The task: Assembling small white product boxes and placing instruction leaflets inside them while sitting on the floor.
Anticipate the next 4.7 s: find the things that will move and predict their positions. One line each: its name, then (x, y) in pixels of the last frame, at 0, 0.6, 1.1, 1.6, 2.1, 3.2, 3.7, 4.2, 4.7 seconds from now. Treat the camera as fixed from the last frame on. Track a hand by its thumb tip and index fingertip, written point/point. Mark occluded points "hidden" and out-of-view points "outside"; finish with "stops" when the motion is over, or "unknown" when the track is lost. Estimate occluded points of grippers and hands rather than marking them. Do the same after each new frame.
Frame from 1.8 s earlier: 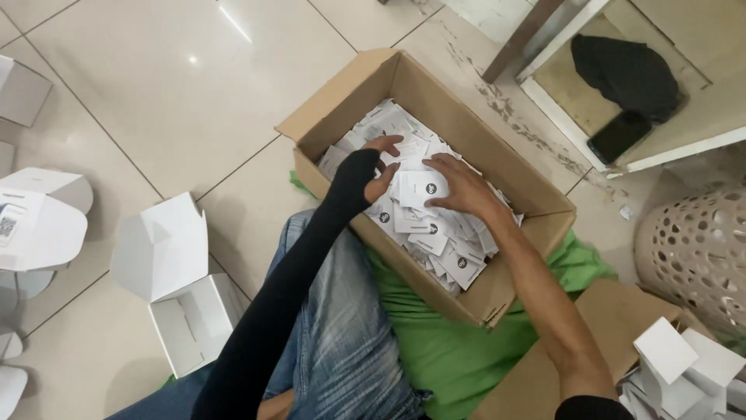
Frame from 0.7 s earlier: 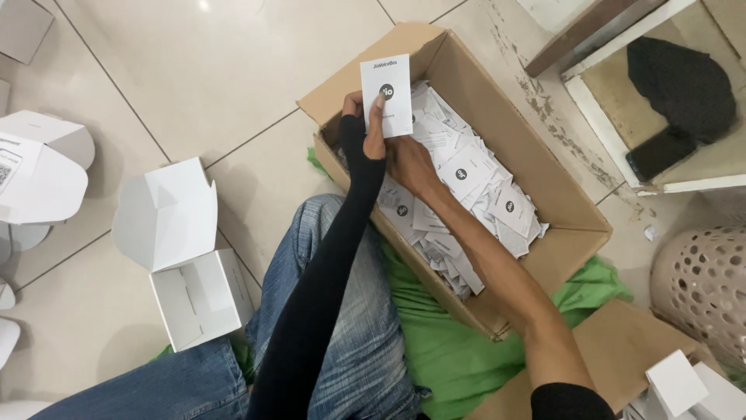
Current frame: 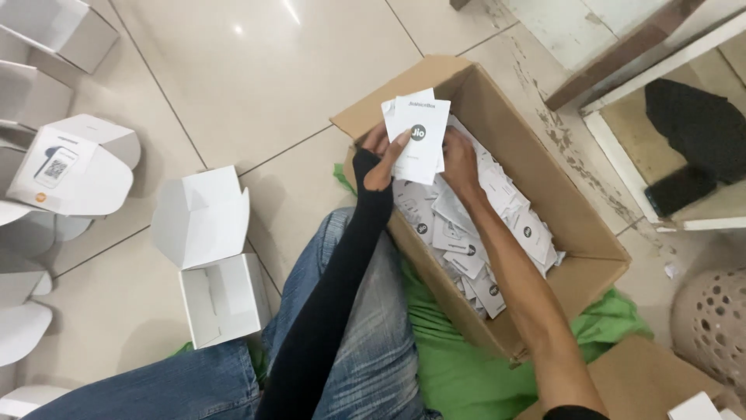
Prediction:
white product box with lid: (221, 296) (221, 296) (239, 284) (243, 291) (236, 290) stops
bunch of white Jio leaflets: (416, 136) (254, 277) (278, 264) (274, 272) (243, 307) stops
white slotted cardboard insert: hidden outside outside outside outside outside outside (185, 372) (211, 311)
left hand: (403, 139)/(397, 120) (239, 280)/(238, 268) (265, 256)/(258, 246) (270, 264)/(253, 254) outside outside outside (192, 368)/(169, 340) (215, 308)/(203, 301)
right hand: (433, 143)/(433, 131) (251, 283)/(244, 262) (261, 272)/(249, 246) (249, 275)/(234, 254) outside outside outside (219, 325)/(190, 308) (241, 278)/(227, 272)

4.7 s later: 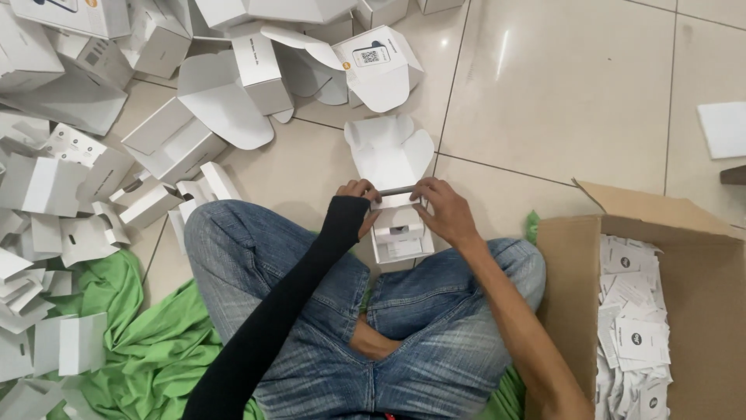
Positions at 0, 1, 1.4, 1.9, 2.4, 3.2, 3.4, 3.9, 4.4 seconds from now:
white slotted cardboard insert: (397, 215) (270, 288) (270, 288) (270, 288) hidden hidden hidden hidden hidden
white cardboard insert with round hole: outside outside outside (71, 390) (255, 242) (403, 213) (401, 213) (397, 215) (403, 215)
left hand: (380, 213)/(379, 202) outside outside (104, 412)/(72, 402) (228, 273)/(189, 226) (383, 225)/(372, 180) (384, 228)/(371, 182) (382, 218)/(356, 176) (391, 215)/(378, 167)
right hand: (417, 211)/(415, 198) (54, 357)/(41, 360) outside/(60, 409) (107, 370)/(66, 349) (299, 233)/(297, 203) (440, 217)/(425, 175) (434, 220)/(420, 176) (423, 210)/(430, 166) (411, 225)/(427, 175)

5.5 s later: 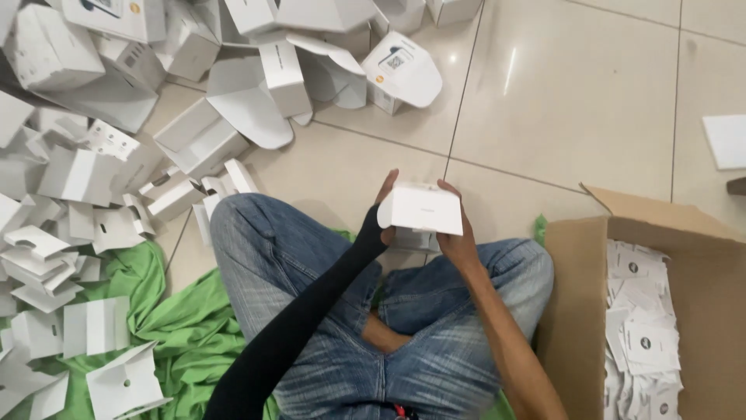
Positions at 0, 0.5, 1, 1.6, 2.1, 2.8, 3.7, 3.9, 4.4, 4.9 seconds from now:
white product box with lid: (420, 216) (413, 213) (409, 199) (408, 206) (409, 206) (412, 205) (488, 182) (496, 177) outside outside
left hand: (394, 222)/(393, 175) (366, 184)/(374, 178) (390, 225)/(375, 193) (387, 239)/(380, 218) (390, 235)/(380, 220) (396, 232)/(386, 198) (454, 208)/(472, 184) (473, 208)/(469, 203) (486, 203)/(490, 150) (353, 200)/(341, 149)
right hand: (439, 219)/(441, 188) (458, 198)/(454, 186) (429, 227)/(441, 202) (420, 241)/(430, 233) (421, 240)/(430, 231) (419, 241)/(438, 202) (496, 224)/(509, 209) (502, 221)/(508, 215) (486, 218)/(506, 182) (443, 211)/(448, 190)

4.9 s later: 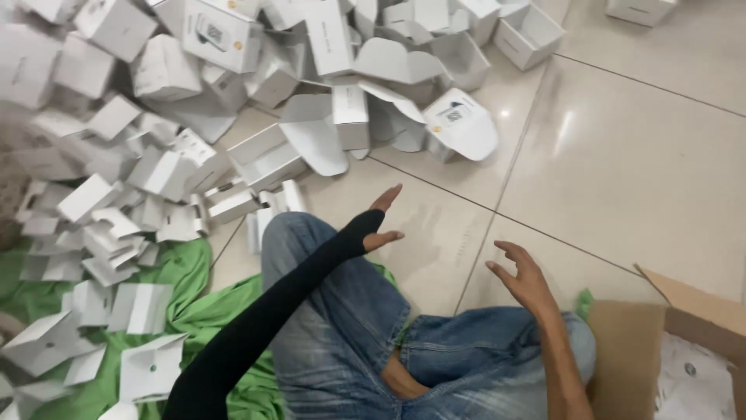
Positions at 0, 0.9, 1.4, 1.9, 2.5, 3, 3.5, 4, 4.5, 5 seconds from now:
white product box with lid: (268, 157) (272, 150) (403, 204) (465, 263) (462, 256) stops
left hand: (401, 237)/(397, 186) (236, 151)/(232, 144) (378, 231)/(363, 183) (456, 272)/(449, 231) outside/(726, 412) (725, 398)/(741, 403) outside outside outside outside
right hand: (490, 264)/(497, 243) (284, 164)/(292, 158) (432, 223)/(442, 189) (521, 312)/(529, 282) outside outside outside outside outside outside

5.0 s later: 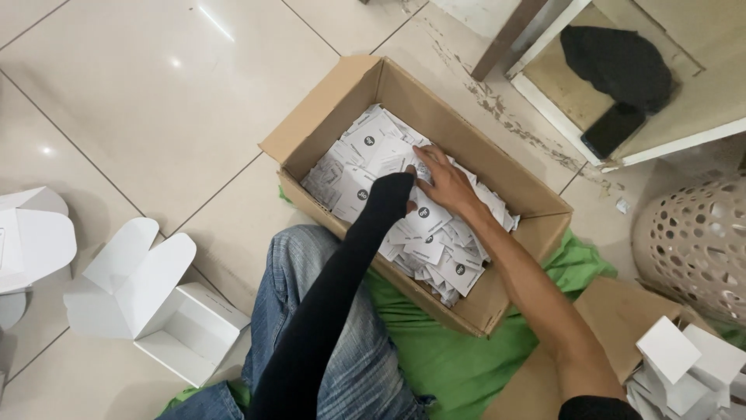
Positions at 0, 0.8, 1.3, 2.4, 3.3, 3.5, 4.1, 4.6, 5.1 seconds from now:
white product box with lid: (191, 333) (191, 333) (191, 333) (218, 318) (214, 328) stops
bunch of white Jio leaflets: (417, 175) (411, 162) (386, 188) (230, 310) (217, 343) stops
left hand: (413, 207)/(413, 172) (408, 158)/(399, 154) (391, 174)/(418, 157) (233, 328)/(212, 310) outside outside outside outside outside
right hand: (419, 184)/(415, 148) (435, 149)/(436, 143) (402, 187)/(397, 185) (226, 305)/(208, 281) outside outside outside outside outside

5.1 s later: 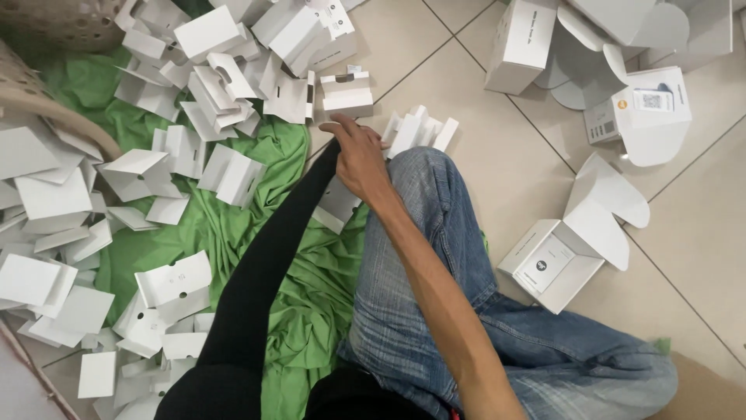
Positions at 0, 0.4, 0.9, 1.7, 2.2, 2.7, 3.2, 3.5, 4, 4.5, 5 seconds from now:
white slotted cardboard insert: (402, 134) (367, 96) (503, 253) (590, 302) (572, 292) (569, 285) (569, 285) (569, 285) (569, 285) (569, 285) hidden
white cardboard insert with round hole: (336, 207) (336, 207) (336, 207) (336, 207) (336, 207) (336, 207) (336, 207) (313, 190) (334, 168) (456, 188) (591, 293)
left hand: (358, 143)/(363, 124) (338, 102)/(344, 96) (436, 283)/(482, 233) (598, 293)/(617, 286) (572, 282)/(577, 276) (303, 220)/(292, 180) (255, 259)/(234, 230) (311, 231)/(281, 195) (324, 222)/(310, 182) (440, 249)/(409, 162) (579, 291)/(607, 243)
right hand: (346, 157)/(324, 127) (395, 134)/(429, 93) (515, 276)/(521, 248) (634, 331)/(647, 309) (603, 313)/(603, 303) (430, 214)/(428, 191) (284, 273)/(256, 261) (314, 203)/(304, 171) (314, 198)/(321, 170) (473, 256)/(485, 217) (589, 333)/(584, 305)

